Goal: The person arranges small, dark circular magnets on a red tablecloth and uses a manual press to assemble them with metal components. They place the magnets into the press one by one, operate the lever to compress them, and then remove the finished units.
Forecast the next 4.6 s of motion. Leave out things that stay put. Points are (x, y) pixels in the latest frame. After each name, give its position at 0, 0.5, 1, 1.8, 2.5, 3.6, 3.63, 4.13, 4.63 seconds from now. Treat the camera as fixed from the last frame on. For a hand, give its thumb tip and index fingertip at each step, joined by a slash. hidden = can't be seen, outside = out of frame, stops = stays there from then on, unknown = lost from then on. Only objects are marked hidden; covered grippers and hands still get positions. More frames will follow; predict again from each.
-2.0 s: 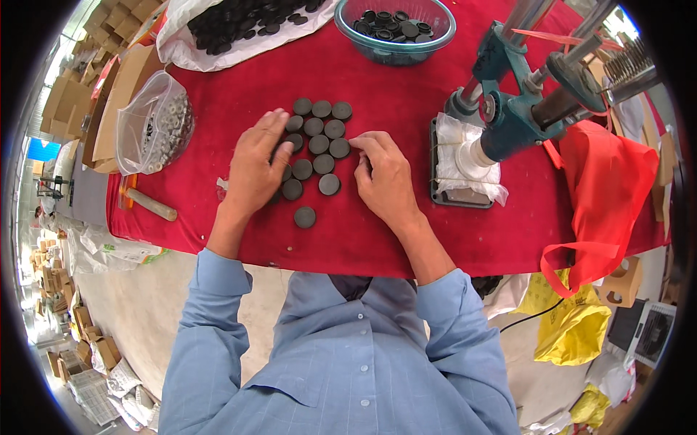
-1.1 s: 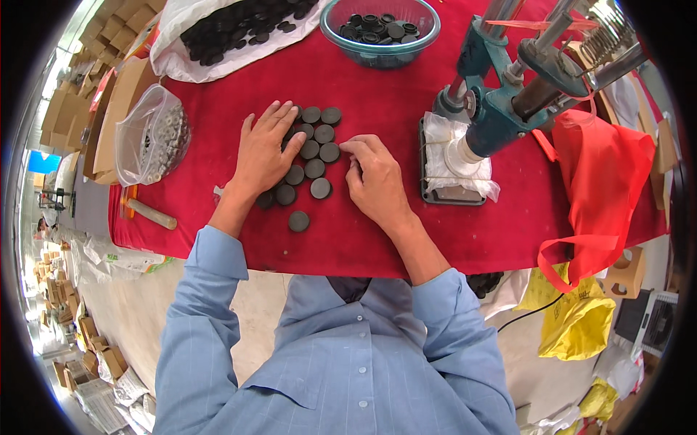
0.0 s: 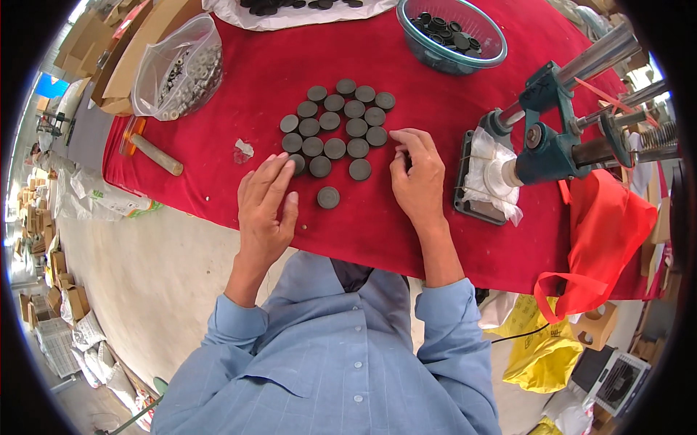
left hand: (290, 194)/(292, 162) (315, 200)/(321, 169) (315, 230)/(327, 196) (303, 217)/(305, 174) (292, 184)/(290, 145) (304, 175)/(306, 135) (304, 175)/(306, 135) (298, 164)/(292, 120) (296, 161)/(295, 121)
right hand: (402, 155)/(395, 134) (402, 155)/(395, 135) (400, 159)/(391, 139) (376, 198)/(370, 170) (386, 194)/(381, 170) stops

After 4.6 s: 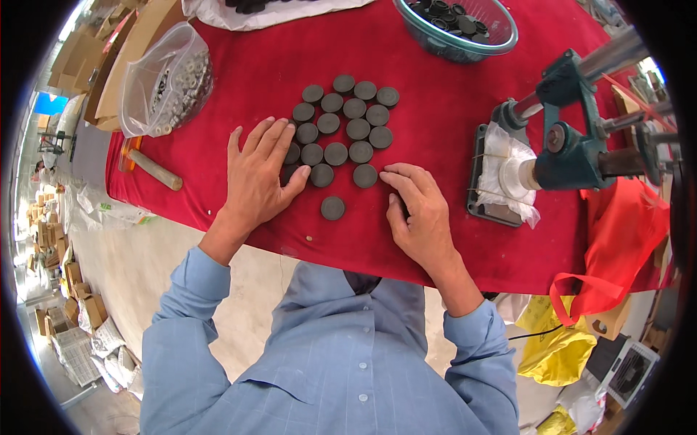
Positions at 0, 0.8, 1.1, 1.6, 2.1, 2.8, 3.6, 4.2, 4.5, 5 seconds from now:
dark round magnet: (332, 208) (332, 208) (332, 208) (332, 208) (330, 210) (346, 184) stops
dark round magnet: (365, 175) (365, 175) (365, 175) (365, 175) (365, 175) (362, 149) (390, 178) stops
dark round magnet: (380, 137) (380, 137) (380, 137) (380, 137) (380, 137) (378, 137) (374, 146) (386, 157) stops
dark round magnet: (377, 115) (377, 115) (377, 115) (377, 115) (377, 115) (375, 115) (378, 125) (380, 133) stops
dark round magnet: (388, 97) (388, 97) (388, 97) (388, 97) (388, 97) (382, 96) (381, 105) (381, 111) stops
dark round magnet: (293, 173) (293, 173) (293, 173) (293, 173) (293, 173) (296, 157) hidden hidden hidden (305, 171)
left hand: (296, 167)/(290, 125) (299, 160)/(291, 114) (306, 155)/(303, 114) (333, 137)/(338, 102) (325, 216)/(271, 146) (321, 179)/(266, 115) (333, 148)/(317, 91) (331, 136)/(321, 87) (339, 136)/(329, 90) (299, 164)/(295, 130)
right hand: (396, 197)/(388, 175) (393, 195)/(386, 174) (395, 194)/(387, 174) (394, 195)/(387, 176) (366, 201)/(404, 142) (361, 150)/(406, 83) (346, 97)/(335, 85) (413, 130)/(413, 106) (392, 164)/(393, 136) (365, 180)/(367, 155)

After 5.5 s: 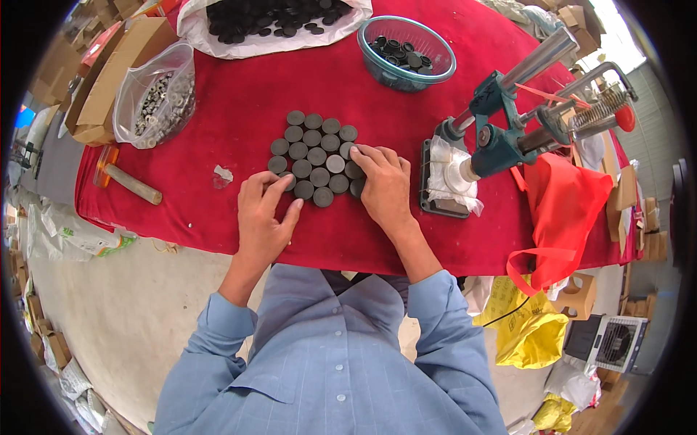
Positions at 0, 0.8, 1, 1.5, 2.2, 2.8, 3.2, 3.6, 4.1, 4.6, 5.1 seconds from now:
press lever with red knob: (594, 128) (594, 128) (594, 128) (594, 128) (594, 128) (594, 128) (596, 142) (575, 208) (545, 214) (594, 205) (611, 207)
dark round magnet: (304, 189) (309, 220) (337, 226) (341, 240) (397, 223) (437, 176) (440, 175) (443, 173) hidden hidden hidden
dark round magnet: (322, 197) (322, 197) (322, 197) (322, 197) (322, 197) (322, 197) (322, 197) (322, 197) (329, 199) (336, 201) (440, 176)
left hand: (295, 204)/(290, 177) (312, 231)/(304, 214) (327, 242)/(325, 212) (343, 249)/(336, 227) (393, 234)/(405, 201) (445, 185)/(446, 147) (452, 184)/(450, 142) (454, 181)/(452, 143) (356, 204)/(357, 188) (337, 208)/(327, 204) (437, 182)/(428, 164)
right hand: (366, 170)/(354, 151) (322, 231)/(324, 207) (337, 235)/(343, 208) (342, 247)/(345, 224) (407, 224)/(403, 212) (599, 154)/(591, 136) (643, 96)/(627, 72) (596, 241)/(593, 212) (550, 268)/(544, 258) (624, 197)/(608, 176) (635, 175)/(610, 154)

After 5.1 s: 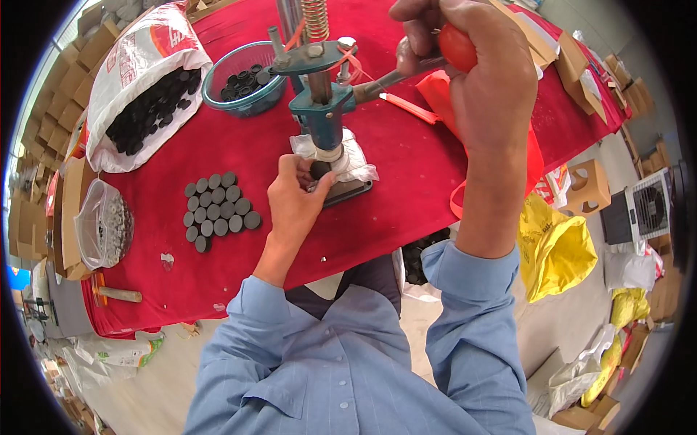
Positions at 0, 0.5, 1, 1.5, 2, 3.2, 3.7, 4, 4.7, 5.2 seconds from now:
press lever with red knob: (401, 74) (391, 74) (389, 109) (386, 128) (370, 75) (370, 73) (374, 65) (387, 128) (371, 75) (383, 103)
dark round magnet: (253, 220) (253, 220) (257, 227) (260, 235) (326, 166) hidden hidden hidden hidden hidden
dark round magnet: (243, 206) (243, 206) (243, 206) (243, 206) (243, 206) (314, 171) (323, 163) hidden hidden hidden
dark round magnet: (235, 223) (235, 223) (235, 223) (235, 223) (235, 223) (235, 223) (235, 223) (256, 208) (311, 171) hidden
left hand: (328, 174)/(304, 166) (335, 162)/(313, 137) (289, 202)/(279, 183) (271, 241)/(257, 219) (345, 165)/(311, 133) (318, 182)/(294, 149) (343, 163)/(312, 129) (271, 206)/(263, 196) (320, 180)/(295, 146) (303, 174)/(285, 155)
right hand: outside/(403, 12) (469, 1)/(406, 10) (499, 113)/(444, 118) (496, 192)/(444, 185) outside/(432, 25) outside/(426, 38) outside/(425, 32) (495, 211)/(437, 196) (484, 3)/(432, 46) (512, 133)/(442, 146)

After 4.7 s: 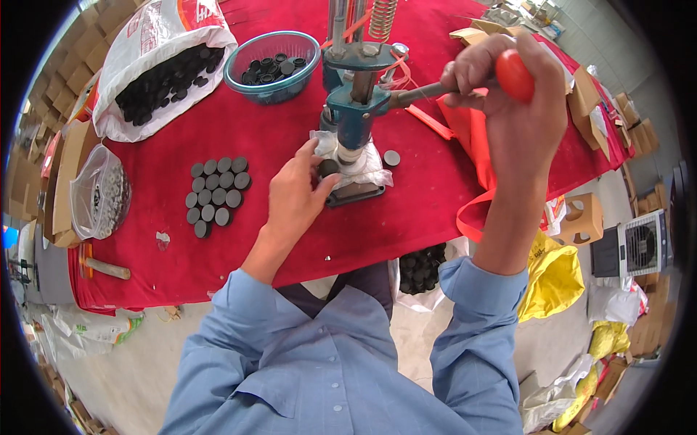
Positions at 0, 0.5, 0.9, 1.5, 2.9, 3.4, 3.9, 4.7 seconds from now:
press lever with red knob: (440, 89) (441, 120) (431, 139) (443, 76) (442, 78) (445, 110) (441, 127) (449, 94)
dark round magnet: (233, 198) (233, 198) (270, 187) (338, 170) (346, 163) (346, 163) hidden hidden
dark round magnet: (242, 181) (242, 181) (242, 181) (242, 181) (242, 181) (242, 181) (263, 178) (300, 174)
left hand: (334, 179)/(315, 141) (318, 170)/(303, 148) (254, 202)/(245, 180) (344, 170)/(317, 130) (358, 167)/(335, 133) (359, 164)/(338, 138) (289, 179)/(279, 160) (306, 180)/(293, 158)
right hand: (534, 43)/(479, 71) (540, 163)/(472, 164) (511, 228)/(452, 209) (514, 1)/(466, 37) (523, 0)/(469, 42) (550, 112)/(469, 125) (531, 191)/(459, 178) (538, 49)/(468, 76)

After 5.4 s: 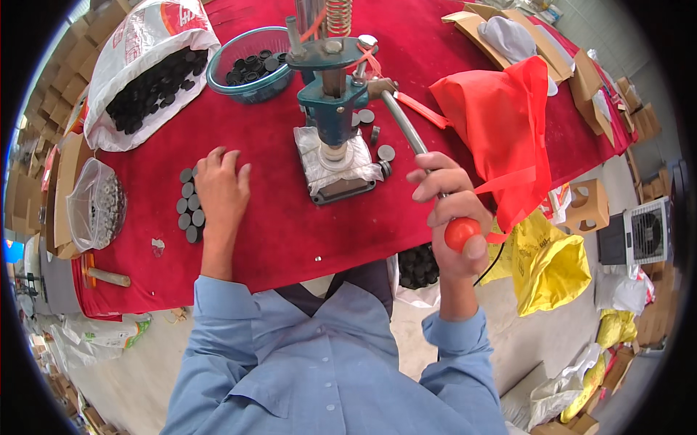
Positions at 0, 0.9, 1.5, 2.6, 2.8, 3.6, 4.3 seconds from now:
press lever with red knob: (415, 141) (420, 114) (417, 84) (416, 138) (417, 111) (417, 143) (425, 87)
dark round magnet: hidden (305, 171) (331, 156) hidden hidden hidden hidden
dark round magnet: (213, 223) (213, 223) (213, 223) (250, 211) (303, 171) hidden hidden
dark round magnet: (192, 234) (192, 234) (192, 234) (192, 234) (192, 234) (192, 234) (272, 190)
left hand: (246, 167)/(239, 153) (309, 177)/(289, 141) (350, 159)/(317, 121) (261, 215)/(242, 190) (311, 178)/(289, 146) (268, 175)/(255, 158) (284, 197)/(262, 172)
right hand: (497, 239)/(432, 213) (529, 166)/(451, 161) (530, 42)/(459, 76) (497, 236)/(435, 211) (530, 149)/(456, 149) (487, 242)/(429, 218) (524, 43)/(458, 76)

